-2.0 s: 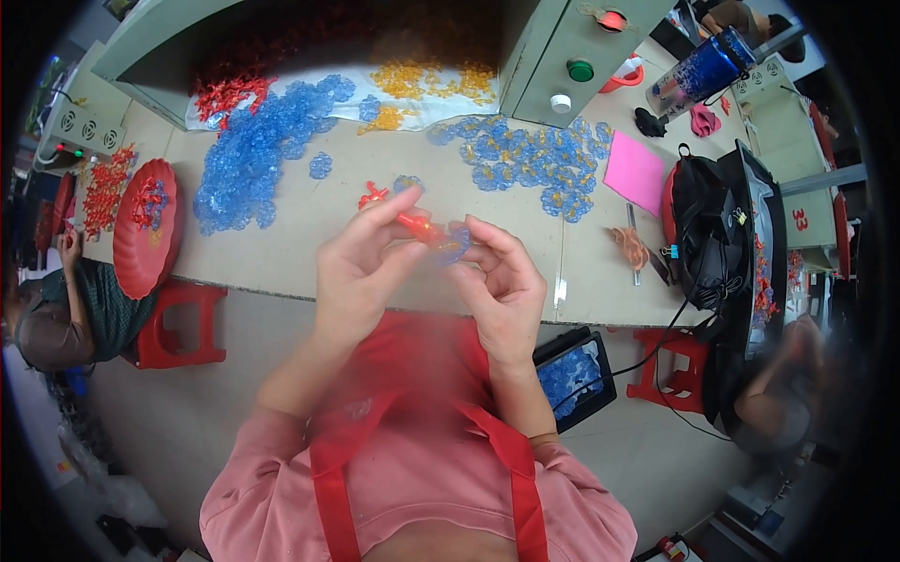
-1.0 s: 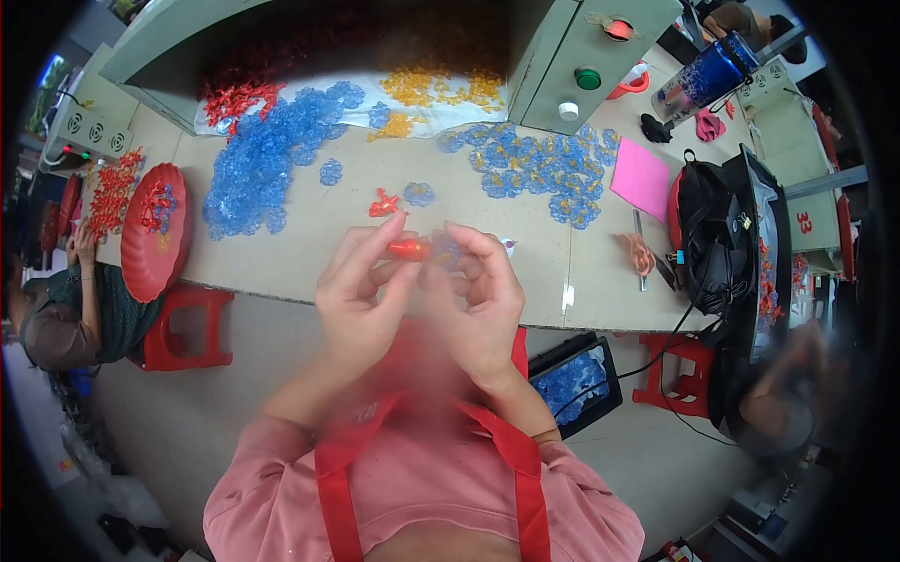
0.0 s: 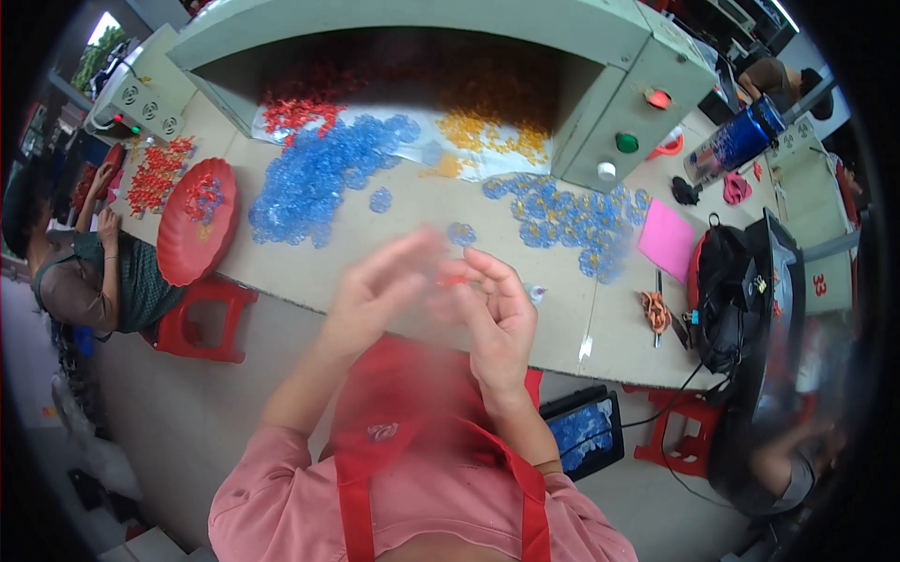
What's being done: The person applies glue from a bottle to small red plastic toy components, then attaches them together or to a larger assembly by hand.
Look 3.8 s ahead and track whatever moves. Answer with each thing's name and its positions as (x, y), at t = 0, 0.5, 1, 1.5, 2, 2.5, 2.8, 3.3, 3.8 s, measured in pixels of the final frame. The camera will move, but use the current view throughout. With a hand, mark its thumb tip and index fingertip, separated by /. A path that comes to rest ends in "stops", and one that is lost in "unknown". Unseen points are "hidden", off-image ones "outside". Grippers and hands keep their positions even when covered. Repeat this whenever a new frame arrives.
red plastic figure: (432, 248) (432, 248) (432, 248) (440, 243) (452, 264) (467, 271) stops
white glue bottle with purple nozzle: (534, 294) (534, 294) (534, 294) (525, 302) (535, 304) (538, 323) (509, 339) (499, 338) (499, 337)
left hand: (412, 275)/(424, 244) outside (373, 3)/outside (440, 255)/(441, 233) (438, 268)/(463, 258) (456, 267)/(472, 260) (455, 271)/(471, 255) (453, 279)/(468, 258) (451, 283)/(464, 256)
right hand: (462, 289)/(469, 250) (566, 348)/(587, 319) (548, 332)/(577, 304) (513, 316)/(531, 291) (518, 329)/(538, 302) (527, 346)/(560, 317) (494, 363)/(523, 335) (484, 360)/(505, 334) (483, 359)/(503, 332)

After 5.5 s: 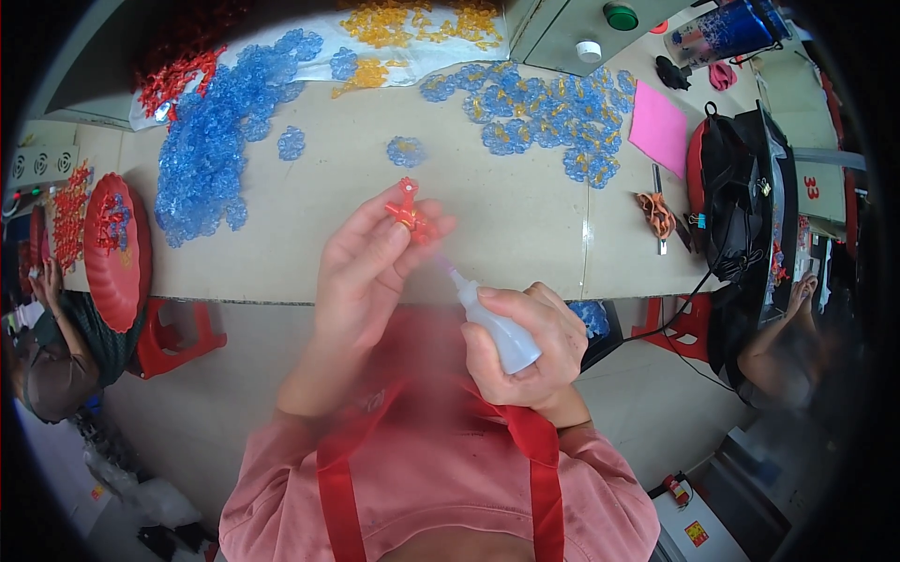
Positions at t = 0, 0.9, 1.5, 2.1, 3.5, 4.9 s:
red plastic figure: (409, 215) (406, 214) (408, 215) (410, 215) hidden (456, 218)
white glue bottle with purple nozzle: (498, 330) (501, 328) (500, 324) (502, 335) (517, 150) (553, 300)
blue plastic base with yellow centre: (498, 138) (498, 138) (498, 138) (498, 138) (492, 135) (510, 271)
right hand: (468, 321)/(485, 292) (470, 316)/(491, 288) (470, 315)/(490, 287) (469, 323)/(492, 293) (500, 154)/(521, 127) (517, 272)/(519, 242)

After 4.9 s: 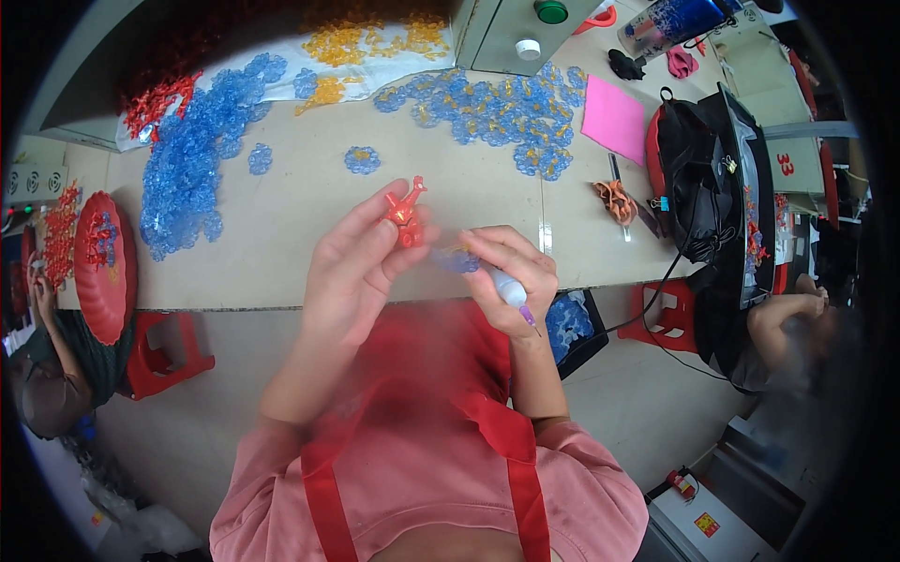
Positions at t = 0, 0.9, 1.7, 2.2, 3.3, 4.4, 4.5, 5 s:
red plastic figure: (406, 215) (424, 223) (416, 236) (406, 227) (423, 260) (416, 247) (412, 238) (407, 229)
white glue bottle with purple nozzle: (508, 288) (524, 298) (500, 318) (505, 269) (505, 303) (500, 310) (499, 307) (507, 292)
blue plastic base with yellow centre: (456, 259) (459, 281) (435, 277) (476, 256) (436, 309) (420, 294) (427, 289) (453, 276)
left hand: (384, 225)/(400, 189) (407, 236)/(418, 194) (407, 257)/(414, 215) (393, 245)/(403, 204) (408, 278)/(415, 234) (394, 262)/(408, 220) (386, 250)/(405, 212) (382, 242)/(402, 209)
right hand: (471, 264)/(467, 233) (467, 284)/(471, 273) (452, 284)/(466, 276) (489, 278)/(490, 256) (444, 305)/(451, 299) (446, 287)/(447, 289) (446, 287)/(448, 288) (461, 289)/(485, 258)

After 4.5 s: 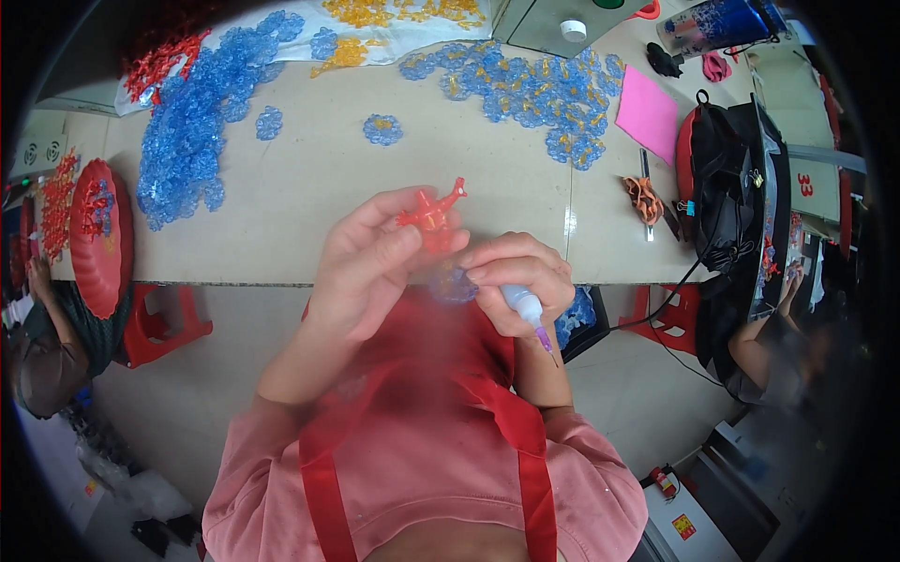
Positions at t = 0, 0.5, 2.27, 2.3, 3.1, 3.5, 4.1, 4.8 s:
red plastic figure: (435, 221) (428, 211) (433, 240) (433, 240) (436, 251) (427, 248) (428, 233) (420, 223)
white glue bottle with purple nozzle: (522, 302) (531, 287) (518, 297) (519, 297) (513, 321) (508, 318) (500, 312) (495, 301)
blue plastic base with yellow centre: (453, 284) (485, 271) (456, 281) (456, 281) (455, 288) (445, 286) (441, 275) (434, 263)
left hand: (405, 233)/(428, 191) (401, 223)/(423, 188) (408, 257)/(423, 220) (408, 257)/(423, 219) (418, 269)/(420, 246) (409, 263)/(413, 248) (407, 246)/(416, 234) (409, 239)/(413, 221)
right hand: (465, 275)/(469, 278) (482, 280)/(511, 248) (459, 281)/(473, 270) (459, 281)/(473, 269) (465, 285)/(477, 281) (461, 276)/(469, 275) (462, 272)/(460, 266) (459, 259)/(452, 252)

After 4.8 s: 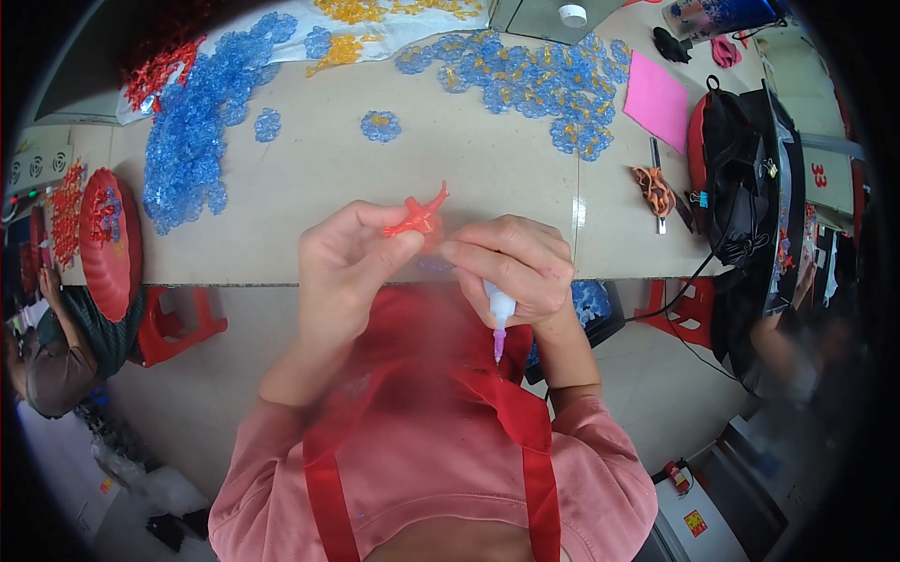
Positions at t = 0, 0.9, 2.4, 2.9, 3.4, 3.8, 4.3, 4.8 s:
red plastic figure: (420, 221) (419, 232) (435, 236) (432, 240) (425, 234) (431, 226) stops
white glue bottle with purple nozzle: (499, 299) (507, 298) (519, 296) (516, 310) (501, 317) (496, 310) (502, 296) (495, 296)
blue plastic base with yellow centre: (436, 261) (445, 267) (457, 274) (452, 277) (443, 275) (442, 269) (442, 260) (441, 259)
left hand: (410, 237)/(414, 219) (404, 249)/(408, 218) (423, 252)/(439, 212) (422, 261)/(436, 219) (414, 250)/(428, 219) (410, 237)/(427, 215) (418, 237)/(428, 207) (418, 241)/(420, 215)
right hand: (462, 256)/(453, 250) (461, 262)/(461, 253) (466, 273)/(478, 259) (468, 274)/(477, 268) (464, 270)/(468, 263) (464, 265)/(463, 258) (464, 257)/(459, 249) (462, 259)/(456, 249)

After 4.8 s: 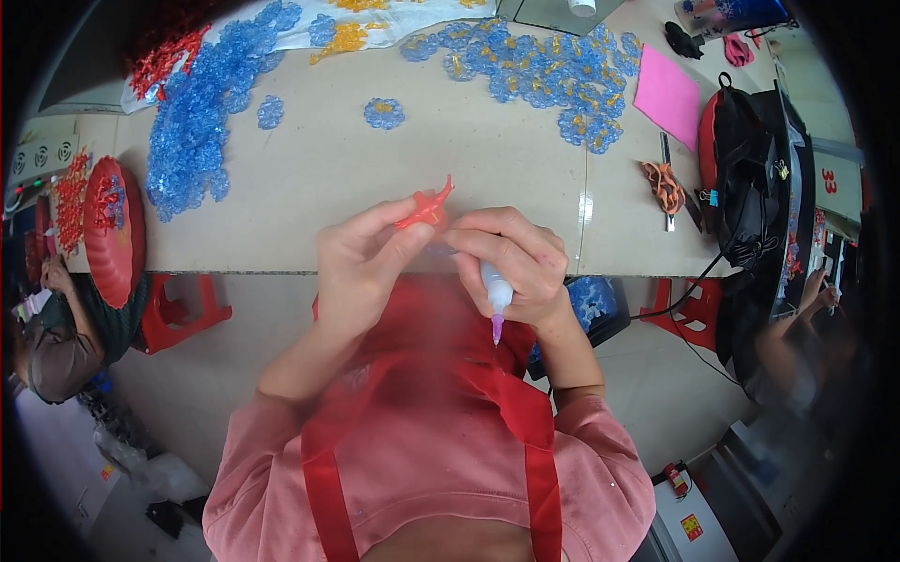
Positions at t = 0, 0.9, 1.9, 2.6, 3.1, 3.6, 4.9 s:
red plastic figure: (427, 211) (410, 263) (390, 239) (396, 271) (398, 228) (402, 220) (409, 226)
white glue bottle with purple nozzle: (496, 288) (492, 331) (475, 315) (487, 321) (478, 295) stops
blue plastic base with yellow centre: (442, 249) (434, 297) (409, 279) (419, 306) (412, 269) (412, 261) (416, 268)
left hand: (418, 230)/(421, 204) (411, 284)/(419, 252) (388, 258)/(401, 224) (398, 297)/(411, 262) (388, 244)/(384, 180) (387, 229)/(391, 179) (392, 259)/(388, 203)
right hand: (464, 249)/(457, 239) (445, 303)/(455, 299) (434, 278)/(433, 270) (432, 288)/(445, 293) (436, 258)/(443, 259) (433, 254)/(438, 253) (433, 255)/(427, 257)

